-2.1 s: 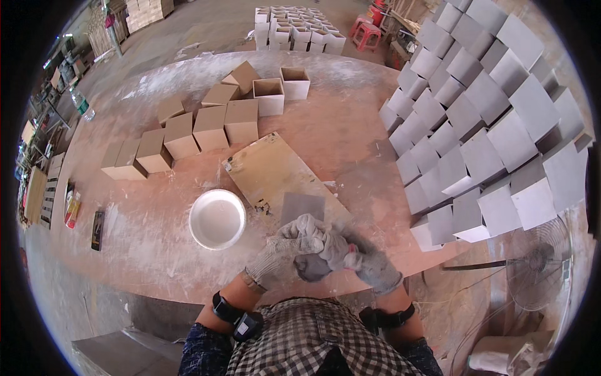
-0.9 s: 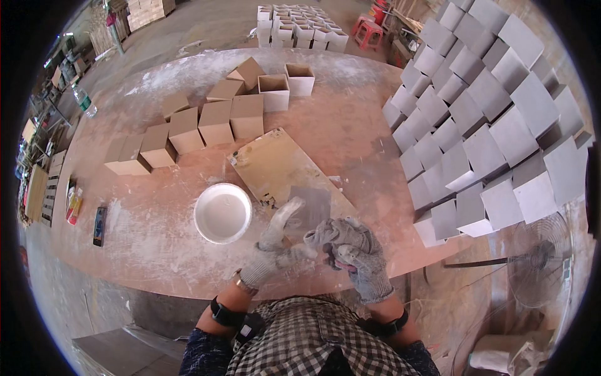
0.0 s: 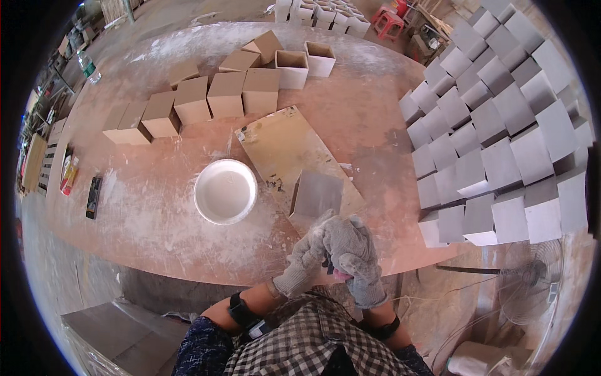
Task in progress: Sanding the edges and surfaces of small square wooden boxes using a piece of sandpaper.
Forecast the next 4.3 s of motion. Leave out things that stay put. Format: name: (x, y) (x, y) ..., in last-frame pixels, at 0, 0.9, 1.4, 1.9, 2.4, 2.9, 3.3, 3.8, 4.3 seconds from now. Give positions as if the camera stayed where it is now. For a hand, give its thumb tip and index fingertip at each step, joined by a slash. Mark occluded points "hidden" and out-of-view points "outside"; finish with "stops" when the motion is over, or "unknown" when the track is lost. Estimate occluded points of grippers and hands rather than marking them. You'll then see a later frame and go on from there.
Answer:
crumpled gray rag: (335, 241) (336, 200) (336, 193) (332, 216) (319, 216) (318, 187) (305, 192) (338, 175) (324, 173)
left hand: (321, 237)/(334, 222) (309, 224)/(309, 211) (311, 228)/(312, 219) (310, 228)/(312, 220) (308, 228)/(309, 219) (309, 229)/(312, 221) (311, 227)/(312, 220) (307, 228)/(312, 218) (304, 228)/(308, 218)
right hand: (344, 261)/(351, 220) (333, 222)/(332, 208) (333, 206)/(333, 196) (328, 202)/(332, 196) (321, 192)/(324, 183) (312, 196)/(317, 192) (295, 198)/(300, 188) (335, 185)/(334, 177) (322, 192)/(321, 185)

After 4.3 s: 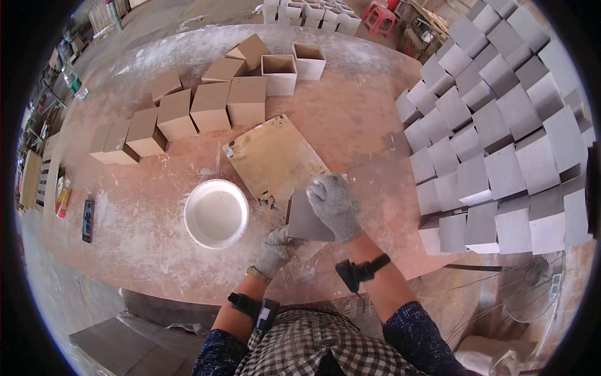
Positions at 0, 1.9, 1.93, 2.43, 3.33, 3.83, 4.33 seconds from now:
white-coated square wooden box: (309, 216) (311, 224) (311, 224) (311, 223) (310, 259) (284, 228) (294, 223)
crumpled gray rag: (318, 188) (367, 236) (365, 235) (329, 251) (336, 227) (408, 223) (314, 283)
left hand: (301, 244)/(304, 234) (305, 249)/(310, 236) (302, 249)/(307, 235) (288, 247)/(292, 236) (273, 278)/(286, 272) (252, 277)/(265, 266) (267, 261)/(275, 251)
right hand: (317, 208)/(315, 201) (366, 236)/(371, 228) (363, 234)/(369, 225) (331, 260)/(329, 252) (340, 249)/(342, 227) (426, 241)/(430, 221) (384, 257)/(371, 244)

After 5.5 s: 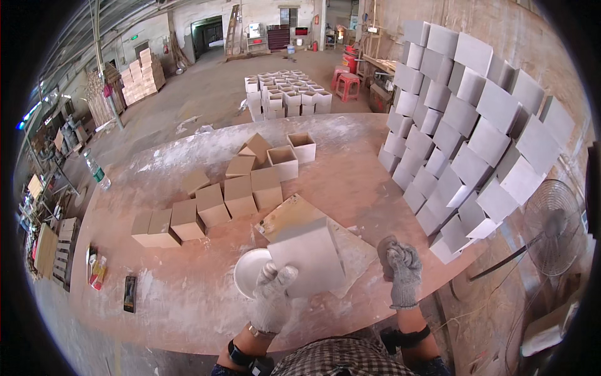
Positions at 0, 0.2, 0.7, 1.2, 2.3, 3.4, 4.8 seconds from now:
white-coated square wooden box: (308, 258) (297, 242) (331, 237) (342, 215) (515, 58) (501, 74) (516, 83)
crumpled gray rag: (388, 254) (378, 266) (388, 221) (385, 265) hidden hidden hidden
left hand: (296, 275)/(295, 266) (266, 257)/(273, 246) (296, 247)/(308, 236) (315, 238)/(323, 225) (521, 66)/(517, 50) (512, 76)/(507, 60) (421, 130)/(435, 127)
right hand: (392, 252)/(399, 244) (382, 262)/(387, 255) (390, 226)/(396, 208) (382, 280)/(380, 265) (449, 285)/(450, 278) (447, 285)/(444, 282) (430, 297)/(433, 283)

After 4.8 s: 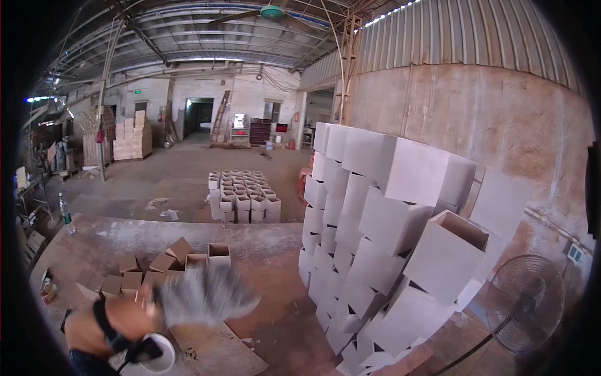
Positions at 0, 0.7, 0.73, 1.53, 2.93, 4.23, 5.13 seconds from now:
brown square wooden box: (86, 284) (86, 284) (86, 284) (86, 284) (86, 284) (79, 288) outside
left hand: (227, 270)/(236, 269) outside outside (75, 344)/(73, 343) (70, 308)/(70, 310) (73, 289)/(73, 290) outside

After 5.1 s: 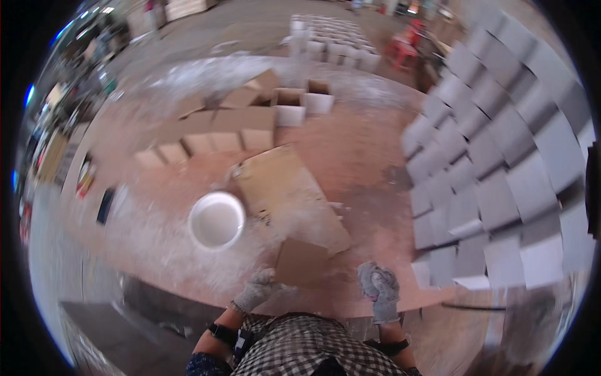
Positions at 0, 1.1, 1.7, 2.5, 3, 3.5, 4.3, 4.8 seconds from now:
brown square wooden box: (300, 262) (311, 263) (307, 259) (315, 264) (320, 238) (315, 241) stops
crumpled gray rag: (368, 277) (243, 218) (247, 216) (252, 240) (326, 256) (323, 257) (312, 250) (305, 212)
left hand: (281, 287)/(283, 277) (301, 293)/(303, 279) (303, 289)/(307, 276) (303, 288)/(307, 275) (309, 268)/(313, 254) (306, 268)/(310, 257) (307, 271)/(313, 260) (310, 272)/(313, 259)
right hand: (372, 279)/(375, 270) (246, 212)/(243, 214) (249, 210)/(248, 209) (245, 239)/(251, 236) (329, 255)/(332, 255) (326, 244)/(328, 239) (308, 236)/(312, 233) (299, 230)/(301, 221)

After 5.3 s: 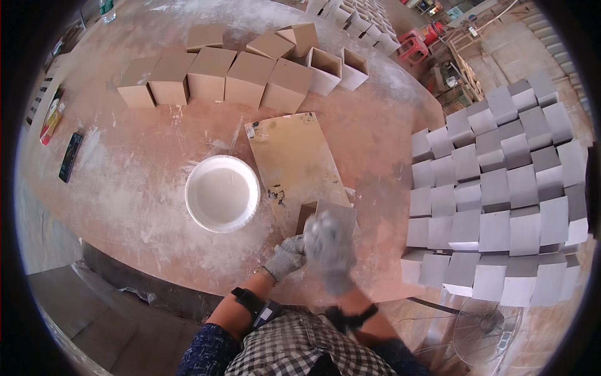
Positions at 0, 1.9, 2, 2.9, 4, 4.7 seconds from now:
brown square wooden box: (320, 218) (309, 227) (305, 228) (328, 226) (312, 233) (317, 235)
crumpled gray rag: (317, 225) (330, 194) (328, 202) (367, 278) (339, 237) (333, 237)
left hand: (314, 256)/(316, 243) (302, 252)/(308, 243) (301, 253)/(307, 244) (297, 234)/(302, 219) (303, 261)/(308, 254) (307, 265)/(315, 253)
right hand: (322, 225)/(320, 214) (319, 216)/(324, 207) (318, 217)/(323, 207) (360, 279)/(366, 271) (333, 240)/(337, 232) (333, 235)/(337, 235)

